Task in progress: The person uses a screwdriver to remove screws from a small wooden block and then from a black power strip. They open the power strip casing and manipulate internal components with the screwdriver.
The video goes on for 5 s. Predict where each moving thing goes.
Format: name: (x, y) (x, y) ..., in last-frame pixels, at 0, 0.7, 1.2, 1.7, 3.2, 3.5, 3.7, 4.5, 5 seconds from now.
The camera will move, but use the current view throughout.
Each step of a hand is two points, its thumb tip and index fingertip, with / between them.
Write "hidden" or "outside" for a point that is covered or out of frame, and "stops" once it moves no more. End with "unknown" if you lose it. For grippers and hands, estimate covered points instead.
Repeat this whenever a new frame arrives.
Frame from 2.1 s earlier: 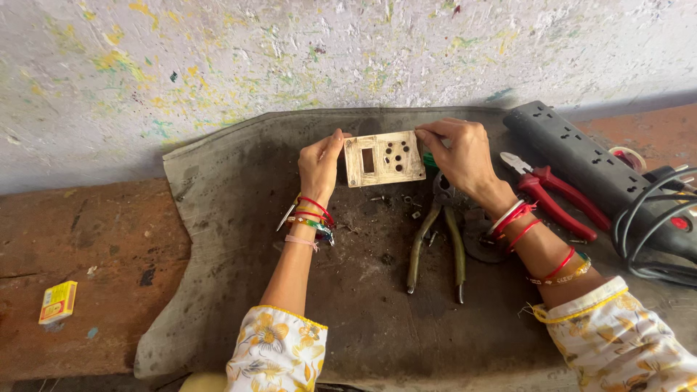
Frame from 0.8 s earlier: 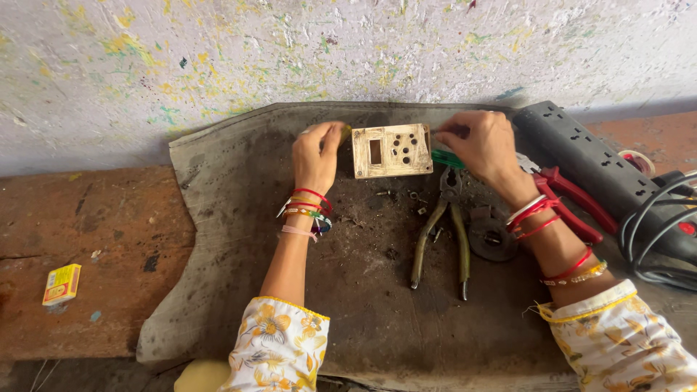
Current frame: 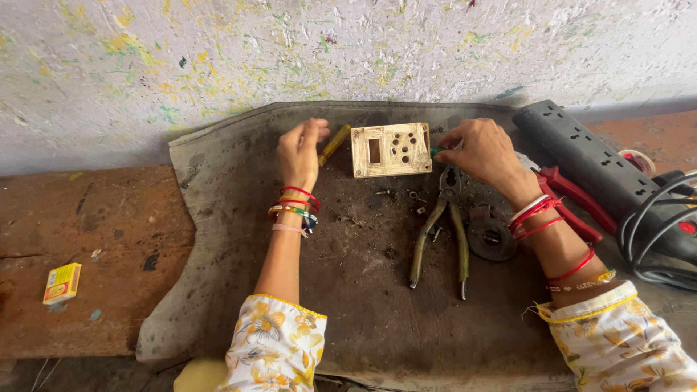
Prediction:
left hand: (312, 120)/(323, 124) (363, 134)/(346, 117) (364, 134)/(348, 119) (363, 133)/(349, 116) (383, 147)/(356, 108) (382, 148)/(360, 115) stops
right hand: (440, 157)/(444, 145) (420, 129)/(425, 104) (409, 140)/(417, 110) (412, 137)/(417, 113) (413, 130)/(419, 115) (414, 132)/(418, 117) (416, 132)/(419, 118) (416, 130)/(417, 119) (420, 133)/(420, 122)

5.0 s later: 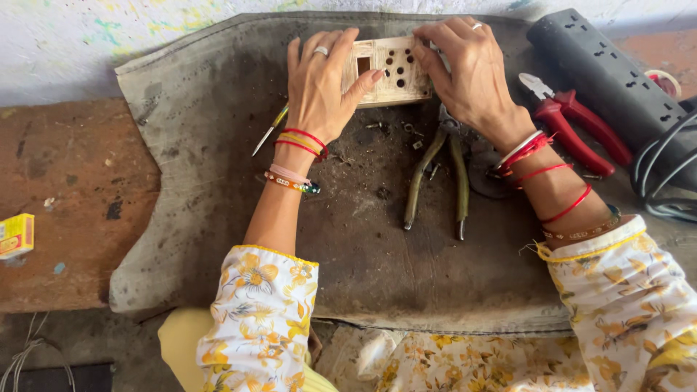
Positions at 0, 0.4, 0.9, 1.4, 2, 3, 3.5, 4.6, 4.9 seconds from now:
small wooden switch block: (388, 72) (387, 72) (387, 70) (386, 81) (388, 81) (388, 96) (390, 86) (398, 79) (398, 79)
yellow-handled screwdriver: (282, 114) (282, 114) (282, 114) (282, 114) (282, 114) (282, 114) (309, 69) (415, 20) outside
left hand: (380, 71)/(350, 30) (335, 45)/(337, 25) (321, 56)/(331, 43) (325, 55)/(333, 54) (350, 44)/(348, 48) (343, 62)/(343, 43) (313, 72)/(301, 71) (363, 59)/(381, 65) (336, 65)/(333, 46)
right hand: (423, 49)/(423, 36) (449, 34)/(443, 29) (438, 40)/(433, 32) (424, 49)/(428, 45) (444, 29)/(436, 29) (431, 64)/(419, 48) (406, 71)/(414, 42) (451, 38)/(437, 37) outside

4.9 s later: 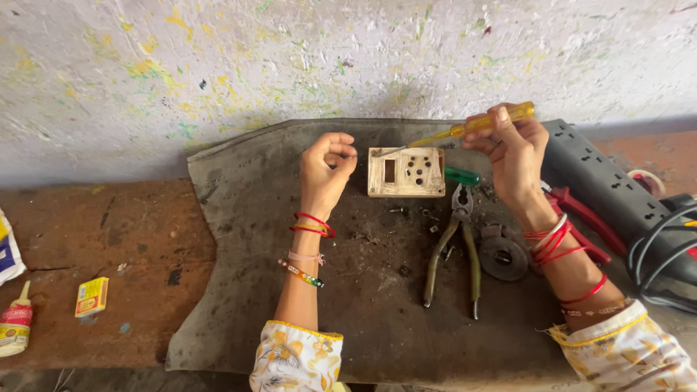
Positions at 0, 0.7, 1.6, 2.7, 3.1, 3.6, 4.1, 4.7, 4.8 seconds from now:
small wooden switch block: (406, 173) (422, 174) (435, 170) (436, 170) (429, 170) (421, 170) (412, 178) (434, 169) (432, 166)
yellow-handled screwdriver: (455, 131) (473, 150) (460, 173) (458, 174) (410, 201) (407, 177) (433, 185) (439, 95) (436, 93)
left hand: (356, 157)/(354, 141) (405, 203)/(392, 149) (416, 198)/(400, 145) (416, 198)/(401, 146) (413, 196)/(399, 146) (415, 196)/(400, 144) (414, 194)/(400, 145) (412, 195)/(395, 143) (410, 195)/(393, 142)
right hand: (503, 109)/(489, 114) (520, 132)/(518, 125) (497, 173)/(505, 149) (479, 162)/(533, 138) (457, 178)/(462, 159) (431, 106)/(443, 98) (431, 137)/(421, 160) (410, 97)/(421, 79) (415, 95)/(426, 78)

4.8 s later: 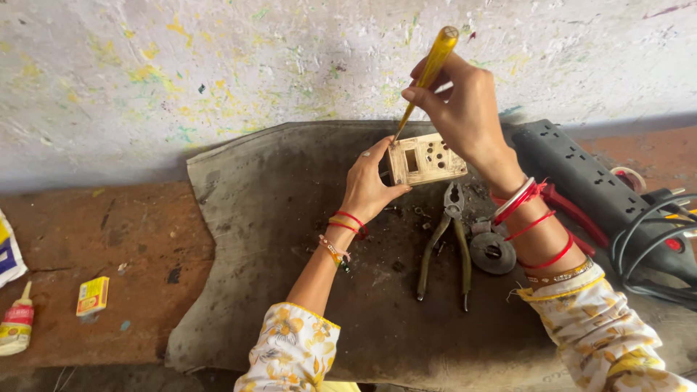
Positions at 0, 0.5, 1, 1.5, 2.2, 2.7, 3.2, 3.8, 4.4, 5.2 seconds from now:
yellow-handled screwdriver: (423, 83) (415, 105) (421, 95) (420, 99) (415, 104) (415, 108) (422, 104) (424, 102) (425, 101) (407, 124)
right hand: (409, 92)/(419, 76) (410, 114)/(407, 91) (414, 100)/(420, 58) (412, 83)/(423, 58) (409, 92)/(421, 60) (427, 100)/(407, 60) (429, 79)/(424, 46) (429, 78)/(428, 43) (431, 79)/(435, 46) (410, 112)/(390, 88)

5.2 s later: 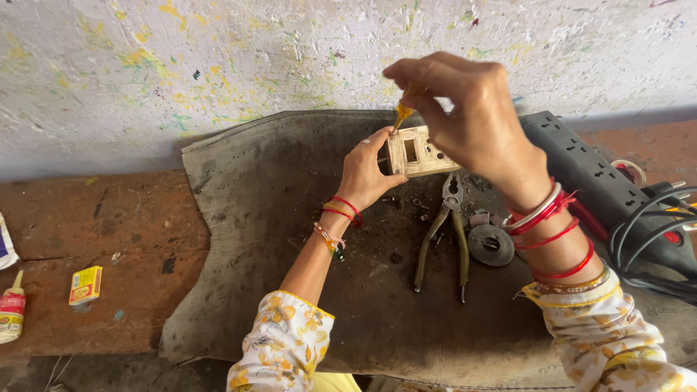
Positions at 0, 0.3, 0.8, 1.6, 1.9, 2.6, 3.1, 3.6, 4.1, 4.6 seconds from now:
small wooden switch block: (423, 151) (420, 151) (426, 147) (417, 144) (402, 144) (346, 150) (350, 150) (354, 150) (351, 147) (361, 140)
yellow-handled screwdriver: (406, 107) (405, 98) (410, 95) (396, 88) (432, 69) (529, 14) (628, 135) (623, 113) (476, 147) (576, 118)
black power strip with cord: (600, 185) (600, 185) (600, 185) (600, 185) (600, 185) (600, 185) (628, 201) (583, 175) (487, 178) (477, 180)
left hand: (406, 179)/(391, 128) (406, 178)/(391, 126) (405, 174)/(387, 123) (402, 170)/(378, 120) (384, 165)/(366, 117) (325, 168)/(314, 121) (345, 167)/(320, 113) (350, 167)/(328, 122) (338, 172)/(328, 122) (377, 174)/(385, 138)
right hand: (410, 95)/(389, 69) (409, 90)/(397, 61) (402, 78)/(427, 45) (390, 88)/(389, 45) (428, 54)/(439, 33) (532, 41)/(514, 10) (527, 155)/(550, 121) (485, 148)/(510, 126) (403, 165)/(391, 139) (456, 112)/(461, 92)

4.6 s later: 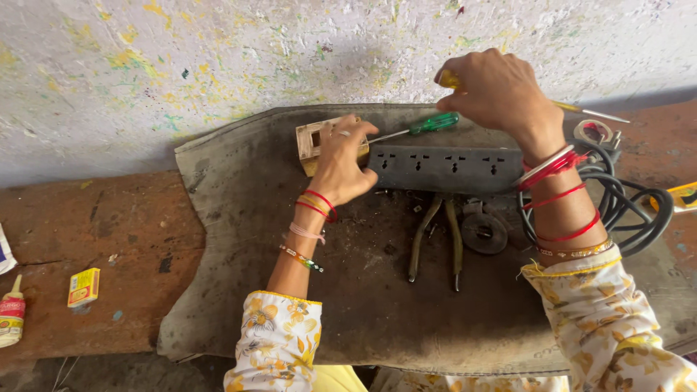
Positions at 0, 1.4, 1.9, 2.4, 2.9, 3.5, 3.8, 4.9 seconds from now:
yellow-handled screwdriver: (558, 106) (568, 105) (561, 106) (563, 105) (573, 103) (642, 103) (609, 46) (666, 55)
black power strip with cord: (463, 171) (453, 158) (432, 163) (427, 163) (400, 159) stops
left hand: (367, 170)/(373, 133) (379, 147)/(362, 144) (359, 142)/(342, 144) (358, 153)/(337, 142) (330, 149)/(301, 132) (346, 160)/(329, 144) (345, 164)/(329, 149) (322, 126)/(319, 129)
right hand: (441, 104)/(446, 85) (461, 109)/(452, 97) (455, 116)/(446, 109) (458, 116)/(448, 107) (465, 126)/(456, 108) (504, 120)/(502, 111) (590, 84)/(587, 77) (658, 17)/(662, 18)

